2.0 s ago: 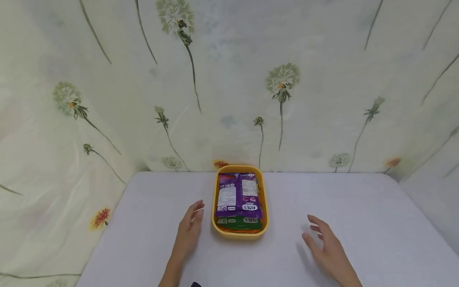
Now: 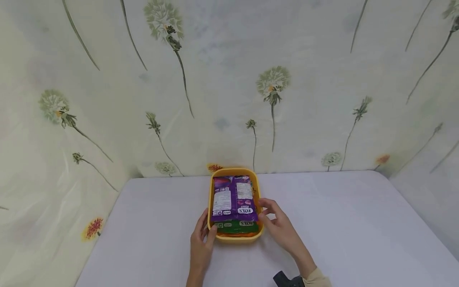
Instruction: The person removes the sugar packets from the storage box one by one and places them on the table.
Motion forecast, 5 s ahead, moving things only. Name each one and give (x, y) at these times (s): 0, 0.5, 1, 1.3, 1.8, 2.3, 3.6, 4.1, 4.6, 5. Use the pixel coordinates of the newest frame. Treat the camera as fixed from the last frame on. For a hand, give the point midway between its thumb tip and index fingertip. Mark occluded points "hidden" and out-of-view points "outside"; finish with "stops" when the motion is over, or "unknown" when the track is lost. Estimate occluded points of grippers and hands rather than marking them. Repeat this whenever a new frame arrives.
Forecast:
right hand: (266, 204) (260, 204) (258, 201) (255, 200) (254, 201) (250, 198) (248, 193) (251, 191) (254, 191) (259, 190)

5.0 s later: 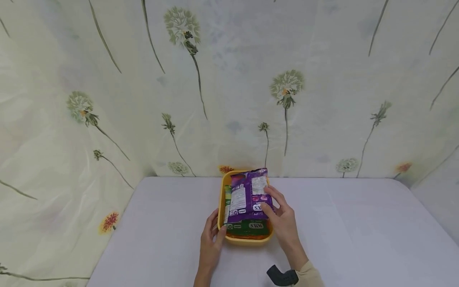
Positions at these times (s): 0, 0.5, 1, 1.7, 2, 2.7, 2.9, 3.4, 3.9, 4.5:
purple candy packet: (249, 196) (254, 195) (260, 193) (268, 191) (271, 191) (277, 190) (279, 190) (282, 190) (289, 188) (293, 189)
right hand: (270, 193) (276, 191) (282, 190) (292, 188) (294, 188) (300, 187) (302, 187) (307, 187) (314, 187) (319, 187)

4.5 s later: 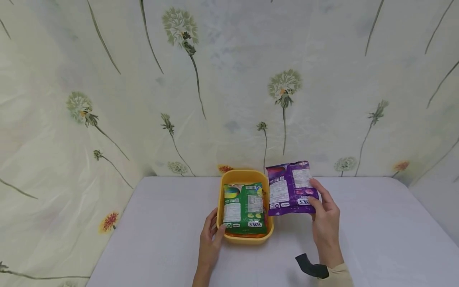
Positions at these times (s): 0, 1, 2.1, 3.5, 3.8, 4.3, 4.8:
purple candy packet: (291, 188) (298, 190) (295, 196) (294, 204) (295, 205) (295, 210) (296, 211)
right hand: (317, 185) (325, 187) (321, 191) (318, 196) (317, 198) (314, 204) (316, 209)

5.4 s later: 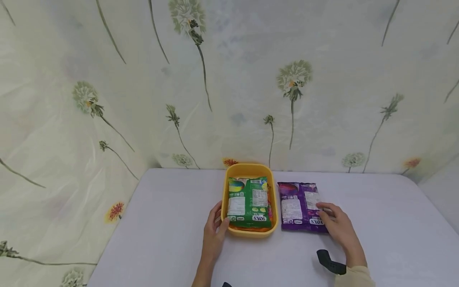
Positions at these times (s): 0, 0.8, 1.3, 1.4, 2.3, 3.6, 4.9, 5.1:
right hand: (324, 205) (320, 195) (316, 193) (314, 193) (309, 192) (288, 194) (261, 205) (260, 205)

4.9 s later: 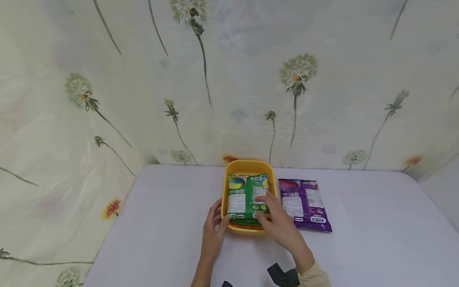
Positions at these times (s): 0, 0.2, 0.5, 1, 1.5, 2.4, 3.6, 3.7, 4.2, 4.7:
green candy packet: (248, 199) (248, 199) (248, 199) (249, 201) (246, 201) (247, 201) (254, 195) (255, 194) (261, 192) (269, 190)
right hand: (263, 204) (261, 203) (263, 201) (266, 199) (261, 198) (264, 197) (277, 190) (278, 190) (286, 187) (293, 185)

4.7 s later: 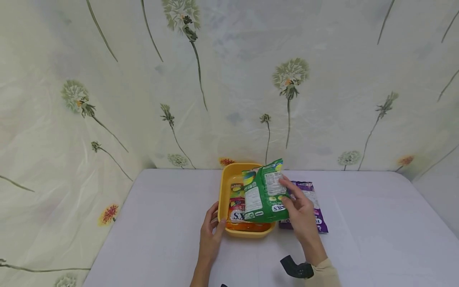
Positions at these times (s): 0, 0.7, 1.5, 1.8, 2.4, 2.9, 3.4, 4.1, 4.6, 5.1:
green candy packet: (265, 192) (275, 191) (290, 190) (300, 190) (325, 191) (334, 193) (346, 195) (347, 198) (346, 200) (343, 202)
right hand: (288, 186) (299, 185) (315, 188) (325, 187) (351, 190) (362, 191) (375, 194) (375, 195) (374, 195) (372, 198)

